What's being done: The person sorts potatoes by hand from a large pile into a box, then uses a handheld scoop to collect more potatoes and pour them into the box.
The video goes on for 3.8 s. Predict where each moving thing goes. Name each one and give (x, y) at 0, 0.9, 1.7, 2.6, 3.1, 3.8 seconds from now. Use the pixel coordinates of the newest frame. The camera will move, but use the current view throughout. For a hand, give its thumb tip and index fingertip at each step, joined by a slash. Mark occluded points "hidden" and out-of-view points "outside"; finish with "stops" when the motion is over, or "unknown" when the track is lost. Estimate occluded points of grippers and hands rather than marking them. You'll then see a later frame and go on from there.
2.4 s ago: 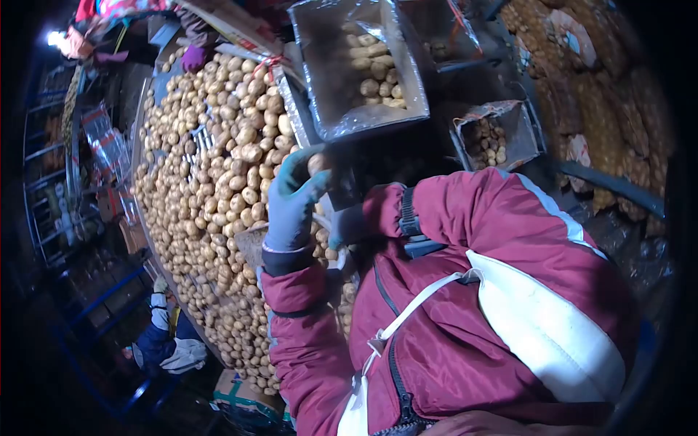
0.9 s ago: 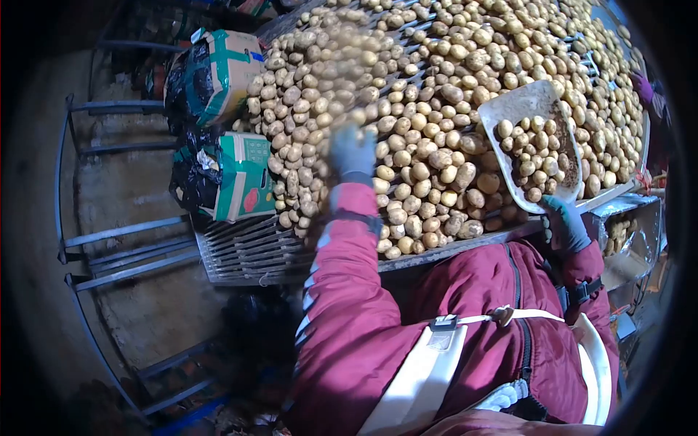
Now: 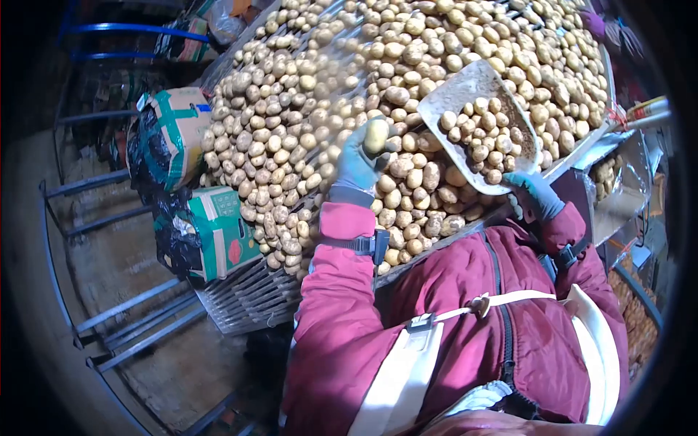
white plastic scoop: (480, 128) (498, 109) (507, 150) (472, 110) (471, 125) (471, 126)
oblong yellow potato: (375, 136) (625, 172) hidden hidden hidden hidden
left hand: (363, 124)/(380, 120) (629, 172)/(630, 163) (396, 118)/(392, 110) (334, 156)/(326, 149) (331, 160)/(327, 161) (327, 150)/(320, 137)
right hand: (504, 178)/(504, 188) (520, 187)/(514, 183) (527, 195)/(528, 207) (497, 159)/(496, 169) (502, 168)/(503, 183) (501, 169)/(500, 176)

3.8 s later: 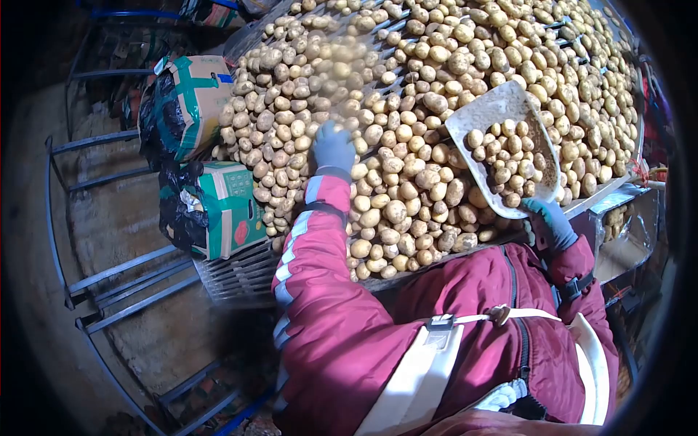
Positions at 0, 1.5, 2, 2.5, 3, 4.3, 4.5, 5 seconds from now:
white plastic scoop: (504, 150) (504, 152) (504, 154) (504, 153) (503, 153) (502, 154) (483, 163) (478, 170)
left hand: (353, 145)/(348, 130) (350, 172)/(340, 163) (362, 165)/(342, 140) (365, 150)/(345, 134) (308, 140)/(288, 137) (319, 166)/(314, 159) (373, 167)/(367, 155) (353, 191)/(331, 178)
right hand: (525, 200)/(522, 207) (526, 201)/(523, 209) (525, 200)/(515, 205) (524, 200)/(519, 210) (522, 198)/(516, 206) (523, 199)/(522, 214) (513, 202)/(515, 219) (510, 210)/(508, 220)

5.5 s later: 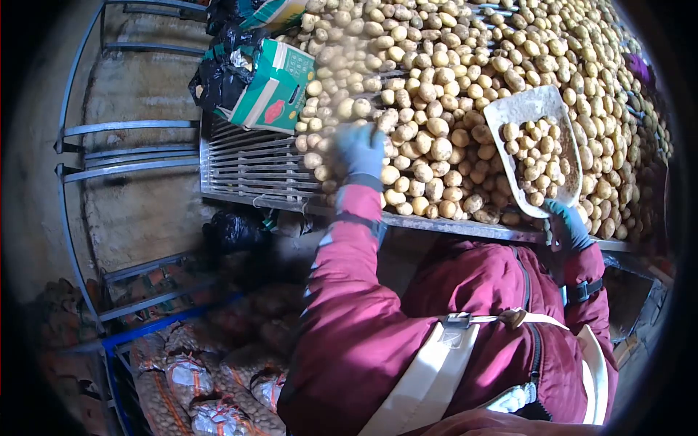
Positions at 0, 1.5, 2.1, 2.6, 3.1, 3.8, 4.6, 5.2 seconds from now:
white plastic scoop: (533, 152) (542, 130) (551, 132) (583, 143) (606, 144) (595, 126) (590, 122) (579, 130)
left hand: (386, 139)/(371, 127) outside (486, 37)/(479, 20) (479, 11)/outside (564, 35)/(553, 15) outside (514, 14)/(513, 14) (581, 51)/(578, 51)
right hand: (546, 206)/(541, 213) (548, 173)/(542, 163) (556, 176)/(551, 167) (592, 190)/(584, 183) (610, 191)/(603, 187) (605, 171)/(600, 160) (600, 163)/(596, 151) (592, 181)/(583, 172)

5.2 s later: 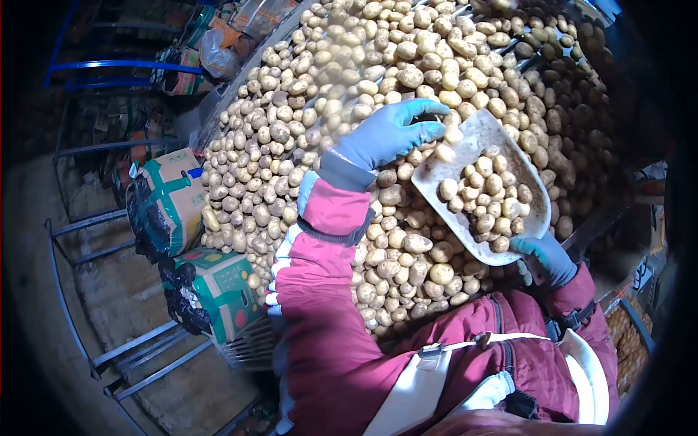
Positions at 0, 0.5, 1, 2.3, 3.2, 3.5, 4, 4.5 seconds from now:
white plastic scoop: (483, 189) (490, 188) (487, 189) (490, 187) (546, 194) (546, 193) (545, 192) (532, 190)
handful of small potatoes: hidden hidden hidden hidden hidden (505, 143) (556, 192) hidden
left hand: (434, 120)/(432, 107) (402, 144)/(392, 111) (383, 138)/(378, 125) (397, 94)/(389, 88) (466, 84)/(446, 77) (514, 113)/(514, 108) (562, 198)/(564, 183) (419, 158)/(411, 145)
right hand: (517, 247)/(508, 228) (518, 245)/(512, 243) (515, 244)/(507, 245) (516, 240)/(511, 235) (559, 249)/(551, 247) (557, 248)/(549, 245) (555, 245)/(550, 244) (544, 243)/(540, 244)

